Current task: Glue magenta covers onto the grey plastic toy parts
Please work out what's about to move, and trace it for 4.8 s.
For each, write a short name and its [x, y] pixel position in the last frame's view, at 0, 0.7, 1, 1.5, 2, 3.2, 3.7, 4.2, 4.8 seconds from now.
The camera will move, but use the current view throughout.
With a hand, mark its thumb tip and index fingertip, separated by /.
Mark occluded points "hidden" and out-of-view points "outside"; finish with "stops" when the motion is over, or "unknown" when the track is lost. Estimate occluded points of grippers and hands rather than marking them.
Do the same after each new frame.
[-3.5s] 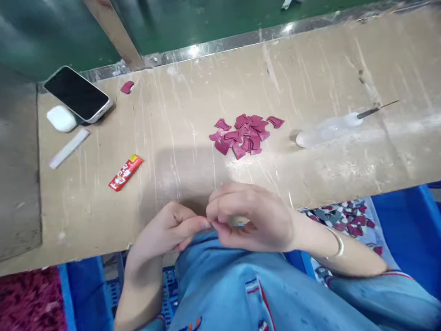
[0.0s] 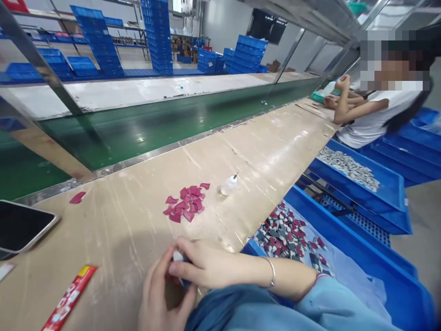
translucent glue bottle with needle tip: [229, 186] [227, 187] [204, 225] [205, 231] [203, 238] hidden hidden [203, 238] [220, 206]
left hand: [182, 272]/[172, 249] [181, 263]/[162, 243] [185, 266]/[165, 244] stops
right hand: [153, 281]/[168, 262] [222, 180]/[224, 186] [204, 231]/[197, 220] [203, 241]/[196, 227] [201, 251]/[194, 232] unknown

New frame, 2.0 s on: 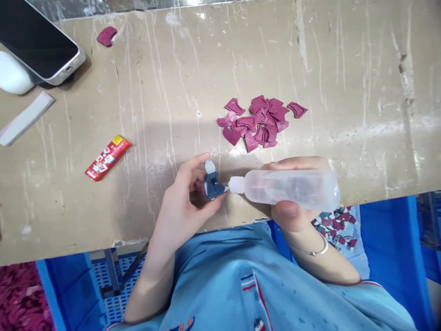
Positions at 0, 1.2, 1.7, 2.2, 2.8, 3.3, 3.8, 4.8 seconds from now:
translucent glue bottle with needle tip: [289, 188] hidden hidden [293, 189] [341, 150] [362, 128] stops
magenta plastic cover: hidden hidden hidden hidden hidden hidden [253, 142] [210, 183]

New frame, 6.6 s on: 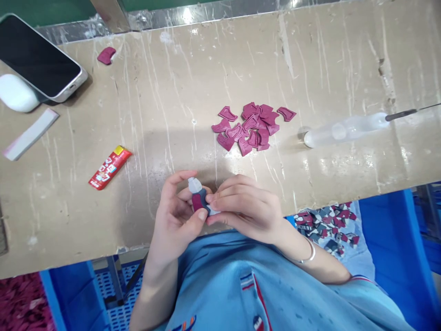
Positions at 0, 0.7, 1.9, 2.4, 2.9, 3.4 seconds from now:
grey plastic toy part: [200, 198] [201, 200] [228, 198] [283, 211] [383, 158] [425, 145]
magenta plastic cover: [197, 201] [198, 204] hidden [282, 223] [394, 159] [433, 148]
left hand: [217, 210]/[196, 175] [216, 210]/[198, 175] [224, 207]/[220, 199] [235, 237]/[220, 188] [217, 100]/[213, 92] outside
right hand: [202, 221]/[204, 214] [206, 223]/[206, 217] [218, 207]/[215, 198] [283, 214]/[261, 206] [404, 148]/[387, 133] [404, 165]/[379, 160]

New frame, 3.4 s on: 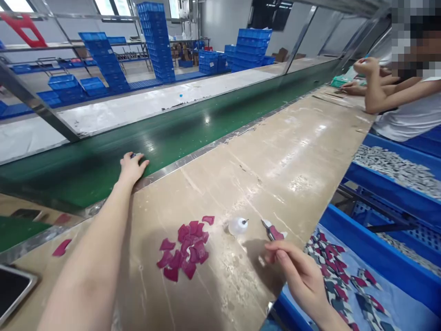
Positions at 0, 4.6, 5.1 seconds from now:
translucent glue bottle with needle tip: [238, 226] outside outside
grey plastic toy part: [136, 156] outside outside
left hand: [154, 157]/[147, 156] outside/[164, 309] outside/[167, 309]
right hand: [275, 250]/[263, 252] outside outside

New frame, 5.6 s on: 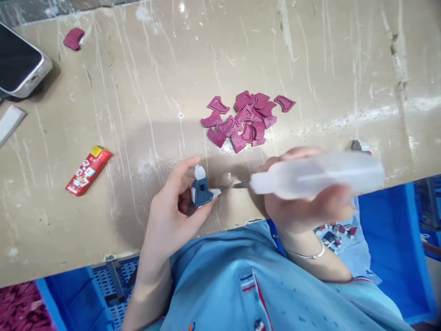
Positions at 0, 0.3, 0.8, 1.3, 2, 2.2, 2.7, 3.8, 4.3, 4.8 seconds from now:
translucent glue bottle with needle tip: [320, 177] [347, 118] [342, 119] stops
grey plastic toy part: [201, 189] [200, 191] [200, 191] [201, 191] [199, 191] [198, 190] [192, 189] [194, 187] [213, 199] [216, 201]
magenta plastic cover: hidden hidden [253, 137] [229, 191] [204, 193] [202, 192] [192, 196] [191, 192] [212, 209] [212, 211]
left hand: [207, 197]/[201, 161] [205, 194]/[199, 160] [206, 195]/[198, 161] [207, 196]/[201, 161] [204, 199]/[201, 161] [204, 197]/[199, 160] [210, 201]/[182, 170] [199, 195]/[188, 177] [211, 204]/[206, 193] [209, 207]/[207, 197]
right hand: [327, 187]/[256, 168] [360, 112]/[337, 112] [255, 135]/[245, 136] [227, 189]/[202, 185] [213, 202]/[191, 202] [208, 202]/[189, 200] [212, 206]/[188, 205] [212, 198]/[206, 201] [206, 207]/[207, 198] [208, 207]/[208, 201]

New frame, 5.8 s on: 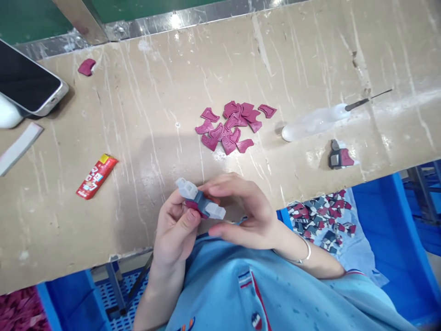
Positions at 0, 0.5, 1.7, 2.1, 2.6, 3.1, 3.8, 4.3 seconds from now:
grey plastic toy part: [200, 200] [200, 209] [194, 206] [192, 224] [191, 229] [199, 200] [201, 197] [210, 213]
magenta plastic cover: [194, 208] [195, 216] [188, 215] [192, 213] [197, 212] [202, 210] [202, 201] [210, 212]
left hand: [204, 208]/[203, 204] [216, 223]/[213, 213] [222, 218]/[211, 205] [214, 224]/[210, 207] [215, 222]/[209, 209] [215, 210]/[211, 196] [204, 210]/[207, 200] [202, 202]/[201, 228]
right hand: [205, 244]/[199, 196] [203, 230]/[202, 221] [207, 224]/[199, 214] [208, 229]/[199, 218] [209, 228]/[210, 217] [217, 213]/[214, 198] [209, 212]/[197, 186] [213, 248]/[207, 223]

